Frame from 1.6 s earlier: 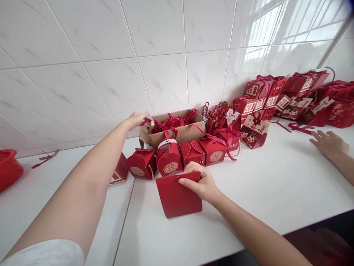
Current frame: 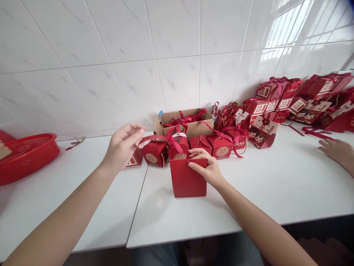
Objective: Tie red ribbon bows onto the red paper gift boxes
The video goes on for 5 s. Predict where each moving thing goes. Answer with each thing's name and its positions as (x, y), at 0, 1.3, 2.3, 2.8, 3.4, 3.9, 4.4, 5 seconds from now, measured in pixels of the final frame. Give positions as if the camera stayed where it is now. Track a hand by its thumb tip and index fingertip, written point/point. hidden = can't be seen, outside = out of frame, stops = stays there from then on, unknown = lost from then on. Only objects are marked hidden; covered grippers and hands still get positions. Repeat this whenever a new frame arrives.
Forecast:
plain red paper gift box: (189, 178) (187, 180) (182, 166) stops
red strap with flower-shaped end: (154, 137) (149, 194) (164, 185) (159, 182) (164, 178) (164, 187) (170, 164) (172, 168)
left hand: (143, 132)/(144, 131) (163, 182)/(164, 181) (164, 185)/(163, 198) (160, 180)/(156, 187) (164, 171)/(165, 181) (163, 180)/(158, 187) (172, 162)/(167, 161) (173, 167)/(170, 166)
right hand: (189, 164)/(191, 164) (190, 165)/(192, 165) (205, 150)/(204, 136) (164, 178)/(161, 182) (171, 168)/(167, 176) (165, 181)/(166, 188) (176, 157)/(175, 161) (173, 160)/(175, 163)

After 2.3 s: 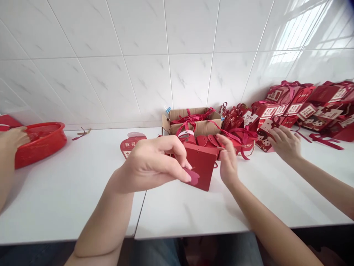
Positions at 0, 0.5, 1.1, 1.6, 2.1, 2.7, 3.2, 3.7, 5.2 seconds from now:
red strap with flower-shaped end: (191, 177) (185, 174) (189, 170) (188, 179) (193, 157) (194, 162) (200, 136) (196, 137) (200, 159)
left hand: (190, 177)/(190, 189) (185, 172)/(183, 178) (190, 164)/(191, 173) (188, 173)/(181, 179) (193, 156)/(191, 154) (194, 161)/(191, 160) (197, 141)/(190, 132) (193, 139)/(191, 148) (194, 148)/(192, 144)
right hand: (219, 148)/(218, 134) (189, 171)/(188, 174) (195, 161)/(192, 169) (188, 173)/(189, 180) (198, 151)/(198, 155) (195, 154)/(197, 157) (204, 138)/(204, 141) (200, 140)/(197, 140) (203, 143)/(198, 147)

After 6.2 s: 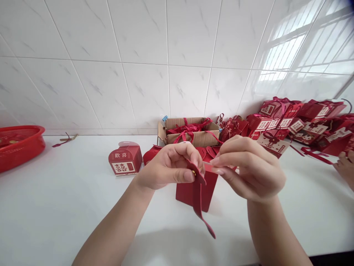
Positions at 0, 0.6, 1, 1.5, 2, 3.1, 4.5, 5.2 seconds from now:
plain red paper gift box: (195, 188) (196, 185) (197, 186) (196, 186) (195, 187) (195, 189) (194, 188) (198, 197)
red strap with flower-shaped end: (197, 194) (176, 172) (175, 172) (175, 170) (179, 167) (191, 170) (196, 169) (180, 189)
left hand: (197, 179)/(193, 173) (183, 162)/(175, 157) (184, 163)/(178, 159) (183, 160)/(178, 155) (191, 159)/(186, 156) (194, 176)/(191, 175) (196, 169)/(191, 168) (207, 178)/(198, 165)
right hand: (215, 167)/(213, 168) (205, 183)/(213, 175) (201, 180)/(215, 173) (199, 173)/(207, 170) (198, 174)/(209, 170) (204, 175)/(202, 176) (199, 179)/(211, 180) (201, 183)/(206, 178)

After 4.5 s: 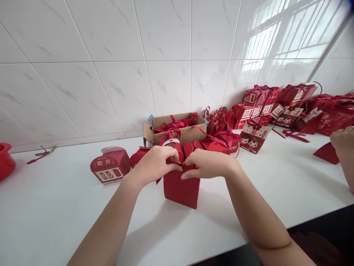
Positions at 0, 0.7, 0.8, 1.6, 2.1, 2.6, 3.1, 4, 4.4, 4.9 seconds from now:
plain red paper gift box: (182, 185) (184, 195) (184, 196) (184, 198) (186, 192) (188, 186) (183, 193) (179, 194) (179, 198) (182, 194)
red strap with flower-shaped end: (180, 166) (164, 190) (164, 191) (165, 197) (167, 191) (170, 182) (173, 168) (179, 175) (177, 177) (179, 181)
left hand: (180, 167)/(176, 166) (190, 174)/(181, 163) (192, 177)/(183, 164) (187, 177)/(187, 156) (185, 174)/(189, 153) (169, 188)/(159, 192) (165, 155)/(163, 149) (181, 174)/(190, 175) (178, 177)/(190, 180) (179, 184)/(186, 180)
right hand: (184, 176)/(196, 175) (186, 180)/(192, 174) (186, 180)/(194, 177) (185, 182)/(193, 178) (188, 172)/(196, 174) (191, 168)/(197, 168) (187, 183)/(191, 182) (184, 192)/(188, 191) (185, 190)/(191, 190) (186, 184)/(193, 183)

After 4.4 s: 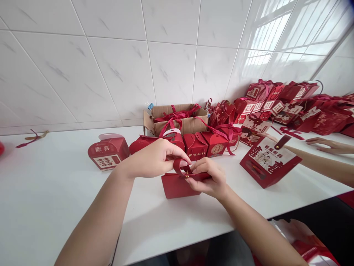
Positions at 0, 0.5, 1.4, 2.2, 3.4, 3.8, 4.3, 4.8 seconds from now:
plain red paper gift box: (183, 185) (186, 181) (190, 175) (189, 175) (191, 174) (196, 175) (209, 179) (263, 173)
red strap with flower-shaped end: (180, 165) (182, 168) (184, 149) (185, 148) (187, 147) (197, 145) (211, 150) (273, 149)
left hand: (182, 165)/(193, 168) (182, 171)/(189, 168) (190, 157)/(190, 149) (188, 156)/(191, 151) (192, 153)/(191, 132) (198, 154)/(196, 138) (205, 166)/(203, 156) (210, 184)/(211, 167)
right hand: (188, 177)/(195, 177) (189, 172)/(196, 171) (190, 160)/(190, 154) (190, 159)/(193, 156) (193, 155)/(201, 158) (200, 157)/(207, 161) (212, 180)/(221, 167) (259, 180)/(278, 168)

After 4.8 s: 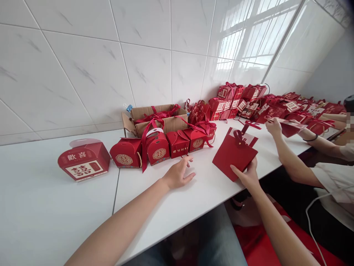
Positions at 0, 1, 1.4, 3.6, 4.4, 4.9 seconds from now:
plain red paper gift box: (234, 157) (232, 131) (221, 122) (215, 119) stops
red strap with flower-shaped end: (239, 137) (234, 113) (219, 109) hidden hidden hidden
red floral gift box with gold characters: hidden hidden (51, 161) (129, 184) (171, 168) (171, 168)
left hand: (194, 175)/(194, 159) (193, 174)/(195, 159) (192, 173)/(195, 161) (116, 172)/(111, 169) (146, 107)/(144, 107) (146, 112)/(144, 113)
right hand: (231, 163)/(244, 152) (229, 134)/(244, 132) (215, 128)/(228, 127) (222, 130)/(223, 126) (184, 146)/(183, 134) (186, 143)/(186, 130)

